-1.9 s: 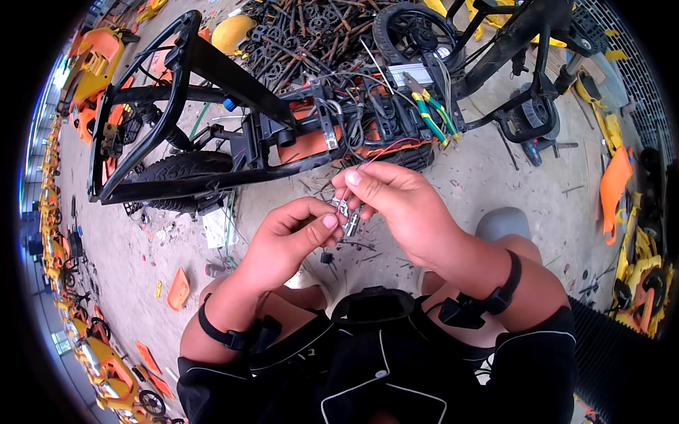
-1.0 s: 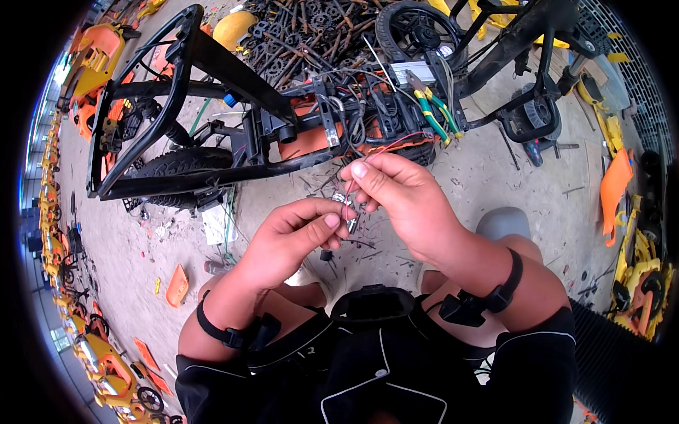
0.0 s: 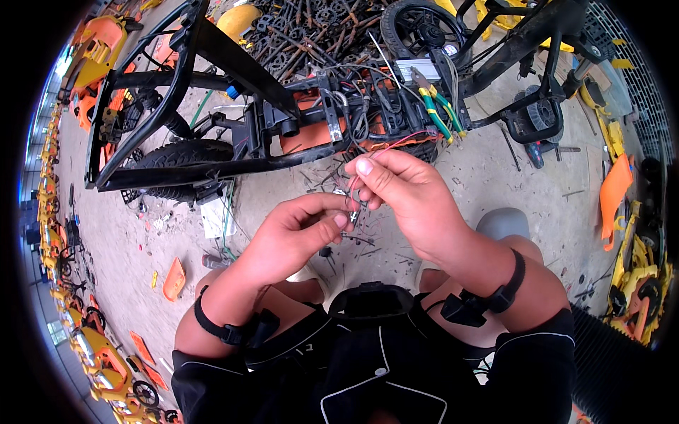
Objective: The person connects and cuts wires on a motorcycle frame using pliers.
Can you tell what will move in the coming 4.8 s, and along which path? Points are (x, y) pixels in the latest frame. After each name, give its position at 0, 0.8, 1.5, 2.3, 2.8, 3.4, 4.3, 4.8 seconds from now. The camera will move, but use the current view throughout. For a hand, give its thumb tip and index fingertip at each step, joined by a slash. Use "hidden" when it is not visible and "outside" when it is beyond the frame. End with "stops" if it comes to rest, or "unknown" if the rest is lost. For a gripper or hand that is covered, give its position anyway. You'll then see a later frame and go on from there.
thin red wire with bare silver end: (371, 154) (365, 161) (363, 168) (363, 165) (373, 146) (389, 154) (408, 167) (408, 178)
left hand: (345, 219)/(355, 210) (344, 219)/(356, 217) (344, 218)/(357, 219) (341, 218)/(350, 224) (345, 244)/(350, 240) (349, 271)/(355, 262) (349, 282)/(354, 277) (345, 295)/(352, 289)
right hand: (365, 163)/(348, 171) (360, 170)/(344, 173) (357, 181)/(340, 183) (354, 178)/(344, 182) (366, 154)/(351, 165) (396, 115)/(380, 124) (434, 88)/(414, 92) (440, 82)/(421, 84)

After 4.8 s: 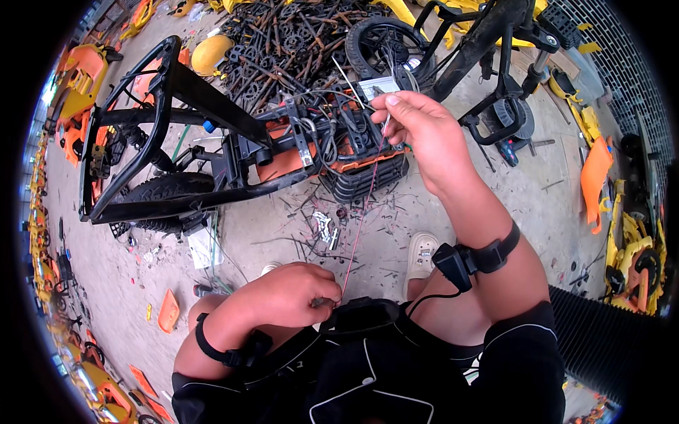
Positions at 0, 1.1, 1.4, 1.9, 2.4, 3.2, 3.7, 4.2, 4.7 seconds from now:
thin red wire with bare silver end: (369, 193) (374, 197) (380, 173) (380, 171) (382, 171) (383, 172) (383, 172) (382, 173) (374, 183)
left hand: (326, 309)/(332, 302) (318, 319)/(324, 319) (304, 274)/(308, 270) (304, 257)/(305, 252) (305, 262)/(307, 258) (311, 270)/(309, 265) (312, 268)/(308, 264) (310, 267)/(308, 262) (307, 275)/(309, 259)
right hand: (391, 100)/(374, 105) (408, 85)/(394, 89) (445, 72)/(431, 71) (462, 73)/(448, 70) (464, 72)/(449, 69) (463, 71)/(448, 69) (463, 71)/(449, 69) (461, 70)/(445, 68) (435, 81)/(415, 82)

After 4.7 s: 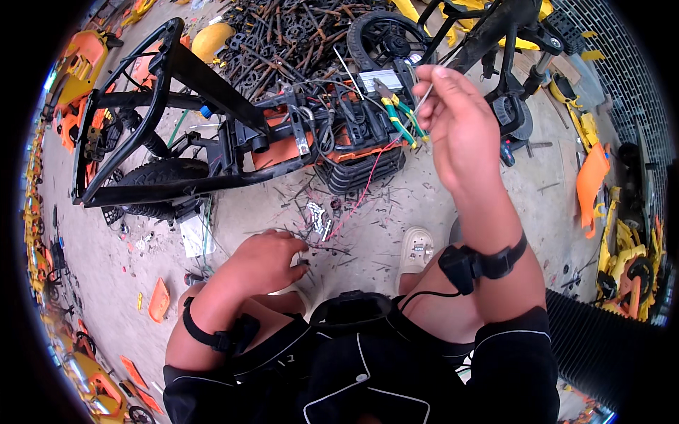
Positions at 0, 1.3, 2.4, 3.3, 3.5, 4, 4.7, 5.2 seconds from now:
thin red wire with bare silver end: (373, 172) (321, 192) (286, 156) (267, 168) (271, 173) (278, 170) (276, 171) (279, 178)
green and yellow pliers: (396, 108) (396, 108) (371, 106) (300, 205) stops
left hand: (301, 264)/(303, 248) (312, 176)/(321, 182) (268, 181)/(275, 186) (259, 190)/(262, 196) (265, 197)/(263, 201) (271, 201)/(267, 202) (269, 201)/(263, 208) (267, 204)/(264, 209)
right hand: (439, 72)/(419, 73) (320, 163)/(303, 164) (384, 151)/(364, 128) (321, 247)/(296, 218) (328, 245)/(298, 205) (327, 241)/(302, 207) (303, 242)/(305, 225) (301, 237)/(306, 230)

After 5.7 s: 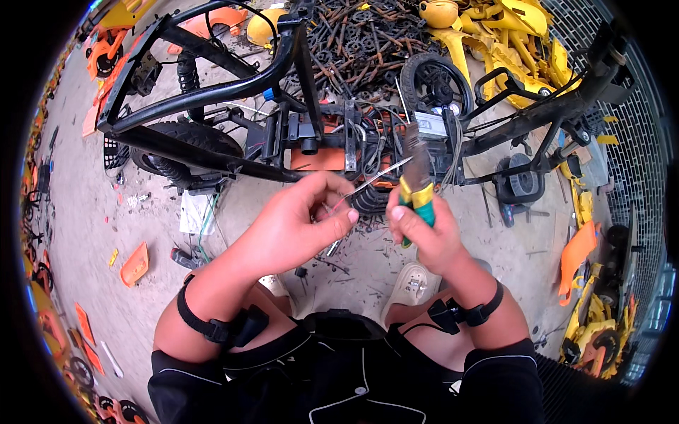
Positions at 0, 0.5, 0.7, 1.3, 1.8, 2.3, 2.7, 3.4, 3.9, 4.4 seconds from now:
thin red wire with bare silver end: (355, 191) (402, 188) (392, 202) (370, 218) (368, 230) (367, 241) (368, 240) hidden hidden hidden
green and yellow pliers: (416, 191) (465, 177) (444, 187) (374, 202) (381, 201) (427, 174) (432, 174) (451, 150) stops
left hand: (353, 216)/(348, 201) (369, 238)/(352, 253) (379, 263)/(356, 255) (387, 301)/(359, 288) (392, 294)/(367, 284) (376, 264)/(355, 257) (380, 257)/(357, 251) (364, 251)/(342, 249) (373, 241)/(343, 243) (385, 236)/(356, 238)
right hand: (395, 210)/(393, 210) (446, 184)/(437, 187) (426, 197)/(420, 199) (370, 233)/(366, 225) (373, 214)/(373, 215) (423, 194)/(408, 178) (428, 183)/(419, 175) (434, 170)/(437, 155) (428, 170)/(424, 156) (434, 165)/(436, 163)

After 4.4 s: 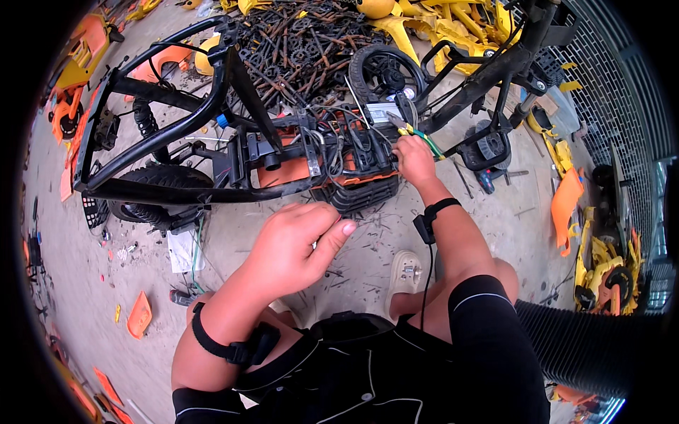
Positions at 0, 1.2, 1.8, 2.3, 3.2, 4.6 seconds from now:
left hand: (351, 229)/(326, 237) (365, 212)/(338, 222) (367, 210)/(346, 216) (369, 210)/(349, 217) (363, 205)/(340, 215) (373, 212)/(350, 220)
right hand: (397, 151)/(398, 149) (422, 172)/(409, 146) (420, 180)/(409, 154) (414, 173)/(413, 169) (412, 166)/(412, 155) (414, 172)/(412, 158)

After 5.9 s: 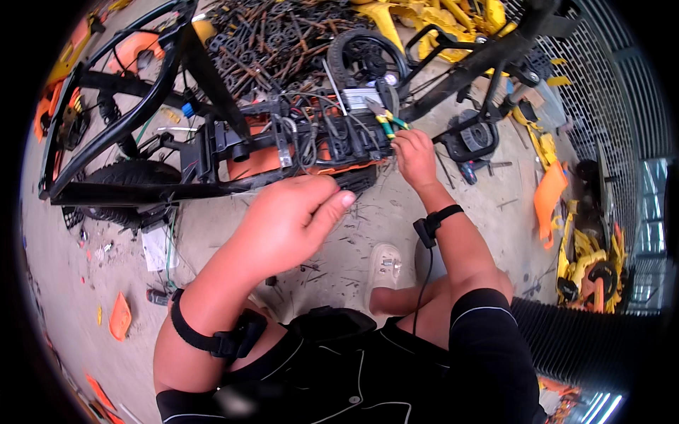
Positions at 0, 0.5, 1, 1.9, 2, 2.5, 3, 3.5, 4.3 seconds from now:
thin red wire with bare silver end: hidden hidden hidden hidden hidden (336, 233) (344, 222) (332, 223) (341, 236)
left hand: (346, 201)/(320, 211) (296, 189)/(295, 191) (313, 183)/(311, 167) (311, 224)/(320, 200) (316, 232)/(322, 206) (321, 267)/(324, 267) (321, 263)/(322, 270) (318, 274)/(306, 249) (338, 262)/(340, 270)
right hand: (393, 148)/(393, 144) (324, 197)/(326, 191) unknown

